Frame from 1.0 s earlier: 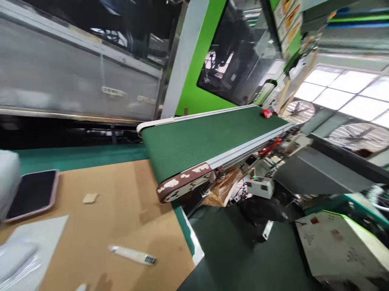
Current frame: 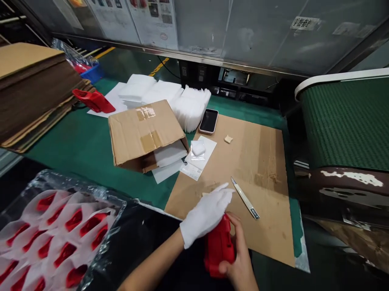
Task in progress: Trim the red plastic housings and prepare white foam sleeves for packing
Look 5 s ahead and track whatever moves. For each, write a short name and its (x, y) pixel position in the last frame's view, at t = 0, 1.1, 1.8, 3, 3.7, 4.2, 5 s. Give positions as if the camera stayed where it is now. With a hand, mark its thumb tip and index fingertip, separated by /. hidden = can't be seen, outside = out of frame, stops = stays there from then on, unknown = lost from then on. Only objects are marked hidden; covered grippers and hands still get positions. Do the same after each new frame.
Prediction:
red plastic housing: (219, 245) (253, 223) (254, 223) (225, 213) (227, 207) (226, 225) (224, 223)
left hand: (229, 194)/(235, 190) (235, 204)/(240, 193) (242, 211)/(238, 197) (215, 198)/(219, 189) (241, 217)/(213, 180) (244, 218)/(234, 194) (224, 195)/(232, 191)
right hand: (225, 276)/(223, 214) (288, 233)/(265, 196) (282, 218)/(268, 199) (245, 205)/(235, 188) (252, 208)/(235, 188) (249, 225)/(232, 199) (249, 217)/(232, 196)

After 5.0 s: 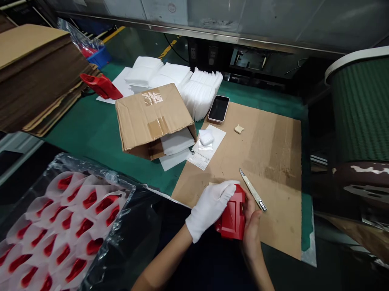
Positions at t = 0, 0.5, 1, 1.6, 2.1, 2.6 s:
red plastic housing: (232, 213) (232, 210) (244, 209) (248, 209) (238, 202) (240, 199)
left hand: (234, 186)/(242, 182) (221, 179)/(233, 182) (230, 186)/(239, 185) (237, 190)/(241, 186) (218, 184)/(227, 182) (171, 161)/(194, 144)
right hand: (259, 209)/(240, 187) (261, 206)/(244, 185) (275, 207)/(258, 188) (278, 211)/(262, 190) (256, 191)/(242, 181) (253, 184)/(234, 190)

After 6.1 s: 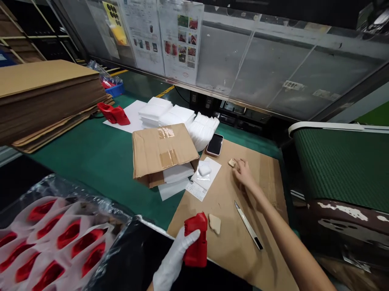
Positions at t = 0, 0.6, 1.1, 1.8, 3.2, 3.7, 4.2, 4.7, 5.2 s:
red plastic housing: (196, 240) (210, 249) (213, 246) (215, 243) (212, 242) (205, 225) (204, 232) (217, 237) (239, 230)
small beige pad: (232, 162) (236, 209) (227, 231) (224, 225) (230, 223) (210, 230) (225, 217) (239, 227) (262, 218)
left hand: (197, 230)/(200, 224) (218, 248)/(211, 231) (221, 245)/(206, 228) (223, 237)/(208, 230) (221, 247)/(207, 227) (216, 229)/(203, 218) (202, 214)/(202, 213) (200, 211)/(213, 213) (219, 202)/(232, 206)
right hand: (232, 167)/(232, 161) (233, 211)/(236, 200) (224, 229)/(225, 225) (219, 230)/(218, 225) (225, 222)/(227, 219) (211, 229)/(210, 229) (221, 217)/(222, 216) (235, 225)/(236, 226) (261, 214)/(256, 219)

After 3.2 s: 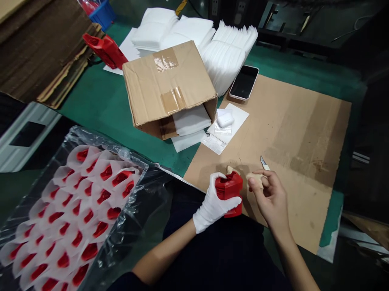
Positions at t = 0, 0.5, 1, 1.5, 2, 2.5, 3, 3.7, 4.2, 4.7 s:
red plastic housing: (230, 194) (223, 178) (222, 185) (237, 194) (269, 191) (274, 203) (269, 204) (263, 204) (254, 197) (246, 189)
small beige pad: (255, 179) (228, 184) (248, 173) (272, 188) (324, 183) (318, 191) (289, 193) (306, 209) (270, 208) (266, 189)
left hand: (240, 199)/(225, 180) (235, 183)/(221, 171) (219, 169)/(220, 167) (216, 165)/(233, 169) (244, 157)/(263, 162) (254, 168)/(271, 176) unknown
right hand: (249, 179)/(251, 176) (230, 183)/(229, 183) (243, 173)/(244, 172) (264, 185)/(265, 186) (321, 178)/(303, 182) (309, 187)/(306, 191) (276, 188)/(279, 193) (292, 203)/(304, 202) (261, 199)/(261, 197) (254, 188)/(257, 192)

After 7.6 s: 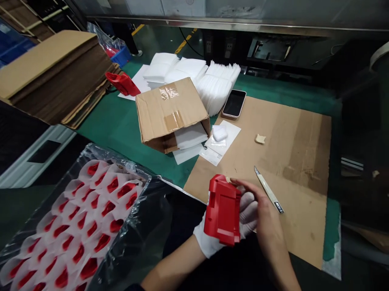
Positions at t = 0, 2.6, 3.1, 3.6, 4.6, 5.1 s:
red plastic housing: hidden outside (225, 251) (202, 182) stops
larger beige pad: (228, 179) (232, 284) (232, 220) (211, 200) (225, 190) (217, 190)
right hand: (261, 194)/(238, 183) (226, 252)/(241, 275) (232, 207)/(237, 221) (210, 195)/(211, 198) (224, 186)/(222, 185) (217, 190)/(217, 190)

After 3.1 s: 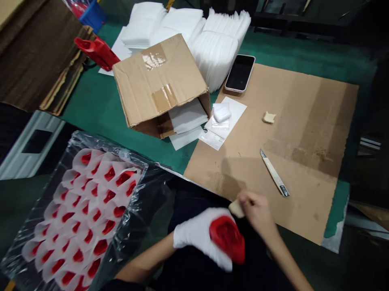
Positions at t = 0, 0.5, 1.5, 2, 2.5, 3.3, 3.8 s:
red plastic housing: (228, 238) (203, 168) (201, 169) (202, 171) (192, 179) (171, 195) (223, 207)
larger beige pad: (236, 209) (213, 187) (228, 177) (219, 177) (219, 157) (222, 162) (225, 166)
white foam sleeve: hidden hidden hidden hidden (187, 120) (180, 132) (256, 169)
left hand: (231, 238)/(228, 211) (202, 162)/(201, 162) (199, 162)/(200, 162) (198, 162)/(200, 163) unknown
right hand: (237, 195)/(241, 207) (212, 182)/(213, 184) (227, 172)/(225, 171) (219, 176)/(219, 176) (220, 156)/(220, 156) (180, 136)/(185, 139) (248, 206)/(240, 187)

